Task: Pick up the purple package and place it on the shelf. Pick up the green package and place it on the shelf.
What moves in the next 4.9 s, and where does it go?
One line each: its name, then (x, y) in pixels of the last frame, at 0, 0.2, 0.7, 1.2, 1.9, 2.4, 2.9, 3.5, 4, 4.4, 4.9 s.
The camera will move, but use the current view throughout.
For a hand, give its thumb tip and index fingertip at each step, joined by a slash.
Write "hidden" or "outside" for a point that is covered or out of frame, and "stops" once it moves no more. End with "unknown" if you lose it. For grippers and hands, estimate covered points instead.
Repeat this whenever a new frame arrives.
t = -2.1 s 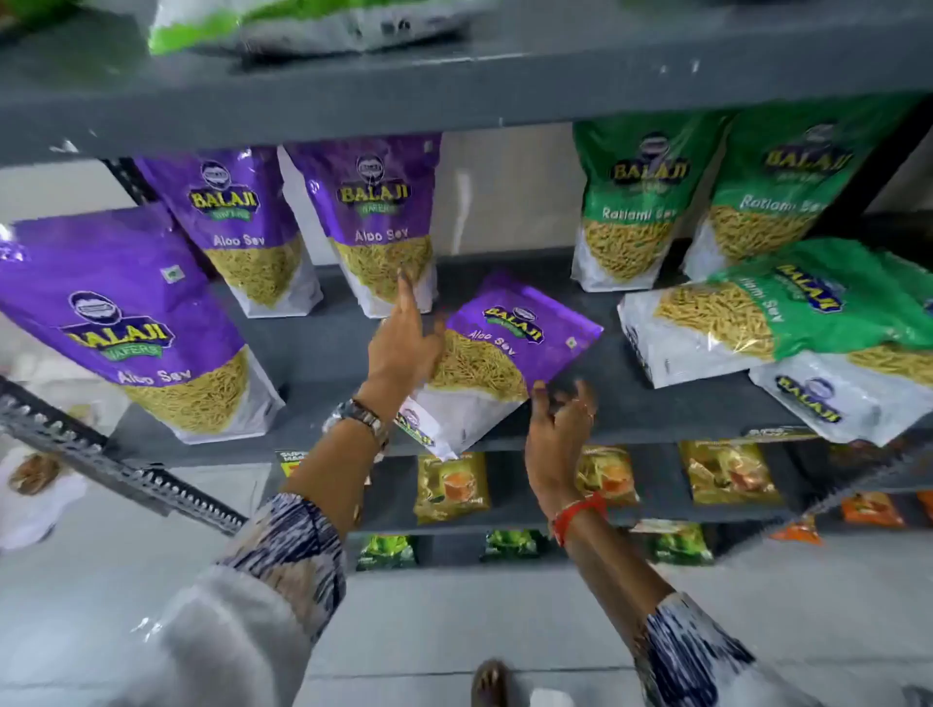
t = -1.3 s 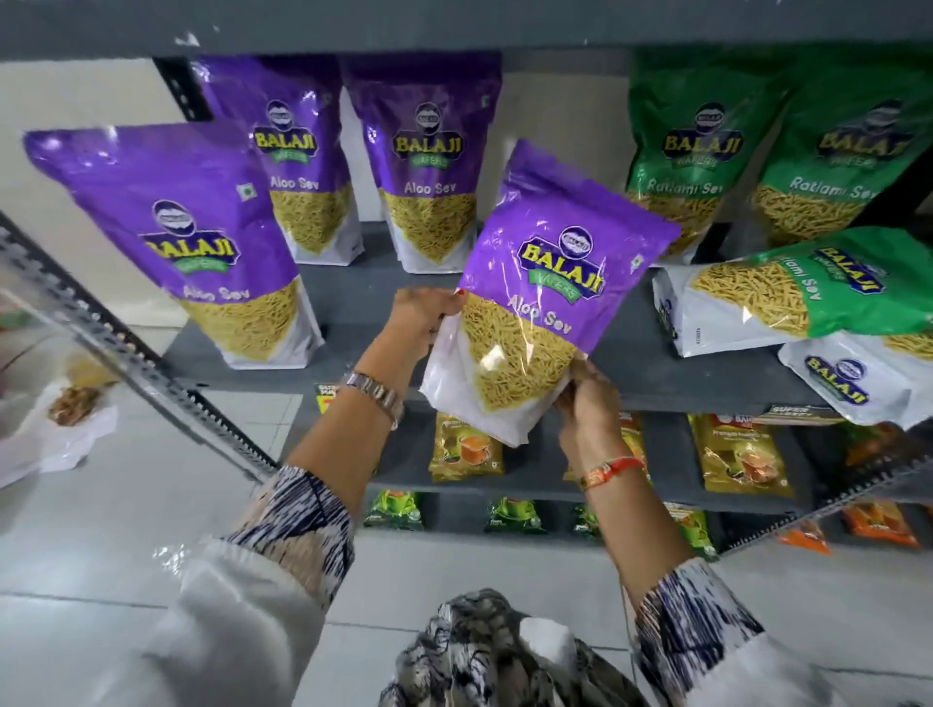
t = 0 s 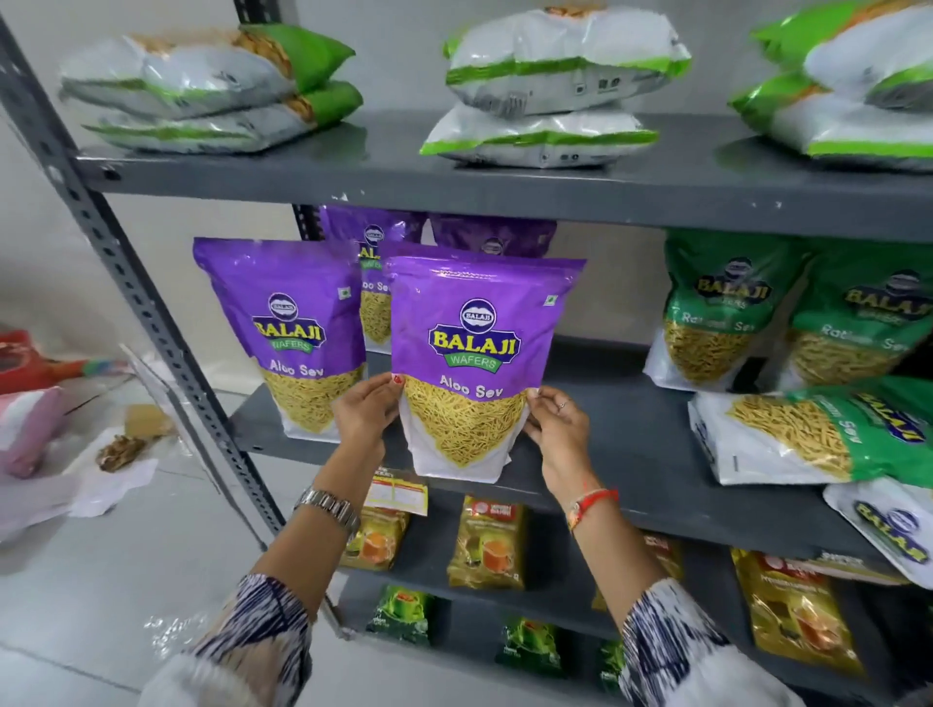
purple Balaji Aloo Sev pouch: (469, 364) (458, 353) (440, 357) (448, 360) stops
green Balaji Ratlami Sev pouch: (824, 434) (824, 434) (824, 434) (824, 434) (813, 435) (849, 452) outside (778, 387) (731, 377) (728, 370) (728, 370)
green Balaji Ratlami Sev pouch: (892, 518) (892, 518) (892, 518) (892, 518) (892, 518) (892, 518) (892, 518) (892, 518) (892, 518) (892, 518) outside
left hand: (402, 385)/(397, 377) (396, 371)/(390, 365) (407, 393)/(371, 363) (717, 391)/(703, 346) (767, 394)/(755, 403) (726, 439)/(750, 453) (762, 505)/(802, 529) (673, 402)/(687, 398) (647, 390)/(667, 390) (683, 388)/(667, 375) (891, 431)/(896, 442)
right hand: (528, 394)/(527, 392) (511, 381)/(510, 379) (514, 397)/(515, 382) (798, 470)/(809, 479) (845, 489)/(833, 486) outside outside (874, 431)/(876, 427) (812, 410)/(797, 402) (861, 421)/(856, 406) outside

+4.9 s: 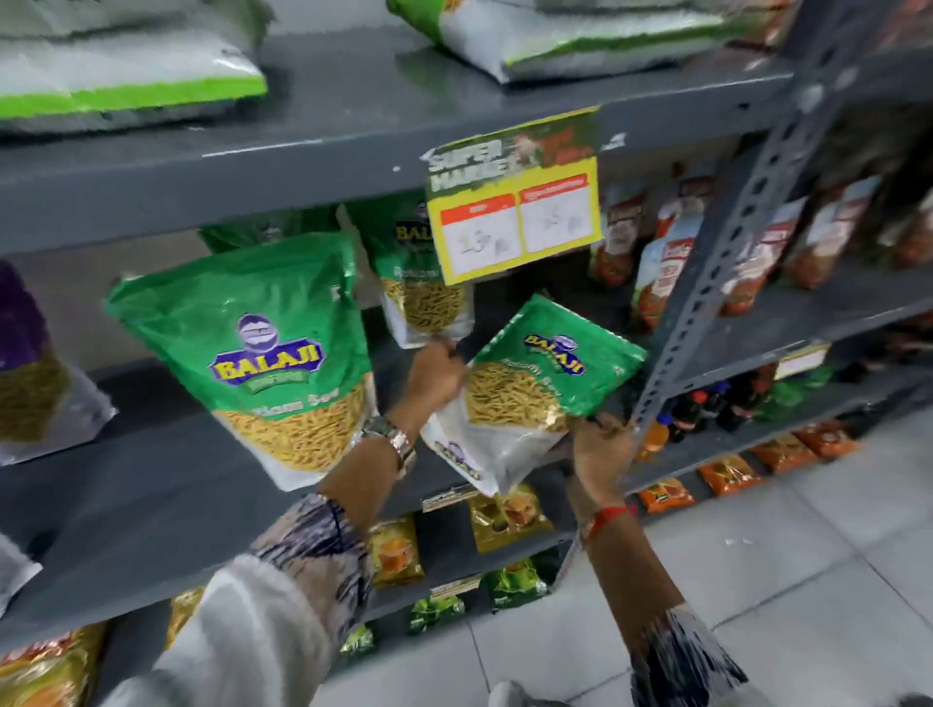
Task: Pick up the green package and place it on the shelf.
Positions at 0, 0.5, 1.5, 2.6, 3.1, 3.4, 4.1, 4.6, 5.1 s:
green Balaji Ratlami Sev pouch: (274, 364) (274, 364) (274, 364) (274, 364) (274, 364) (274, 364) (281, 369) (314, 382) (309, 381)
green Balaji Ratlami Sev pouch: (528, 391) (525, 397) (463, 548) (492, 330) (501, 341) stops
left hand: (455, 361)/(463, 368) (475, 375)/(474, 381) (329, 584)/(322, 634) (448, 390)/(441, 369) (465, 401)/(452, 373) (435, 431)/(420, 408) (230, 415)/(243, 406) (280, 438)/(273, 412) (275, 436)/(265, 413)
right hand: (573, 419)/(572, 417) (572, 427)/(571, 437) (582, 573)/(572, 563) (552, 354)/(540, 347) (555, 362)/(537, 359) (561, 400)/(568, 387) (343, 397)/(356, 381) (374, 411)/(387, 389) (379, 414)/(396, 392)

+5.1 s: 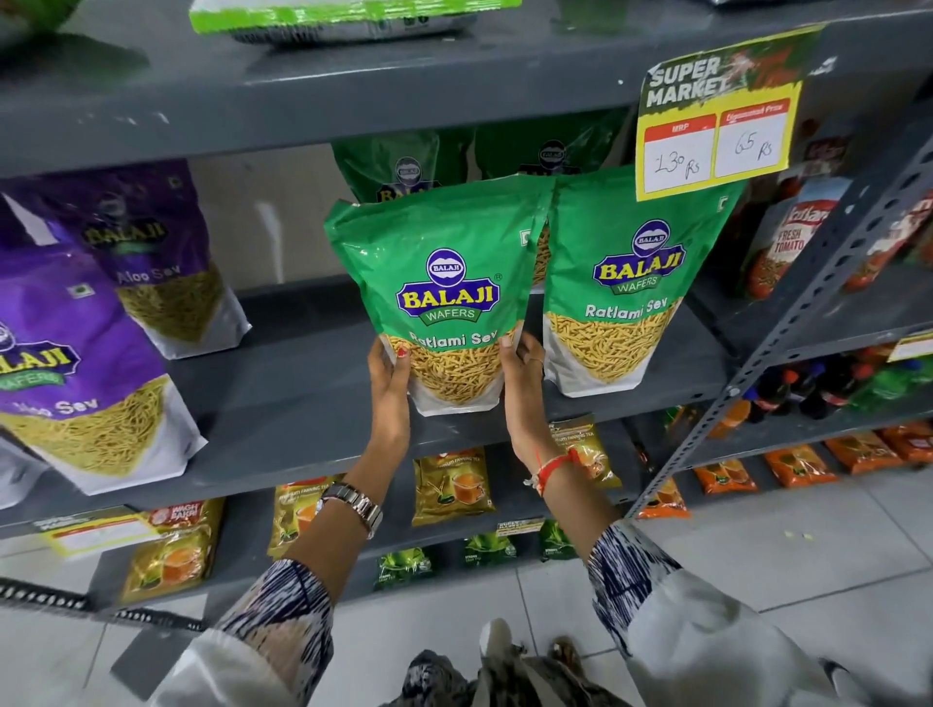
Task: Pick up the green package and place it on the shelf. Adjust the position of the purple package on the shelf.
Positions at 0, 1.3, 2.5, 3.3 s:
purple Balaji Aloo Sev pouch: (66, 379) (52, 375) (88, 360) (88, 360)
green Balaji Ratlami Sev pouch: (449, 302) (281, 407) stops
purple Balaji Aloo Sev pouch: (15, 469) (15, 469) outside outside
left hand: (406, 353)/(393, 333) (21, 412)/(51, 399) outside outside
right hand: (502, 341)/(512, 326) (109, 392)/(135, 371) outside outside

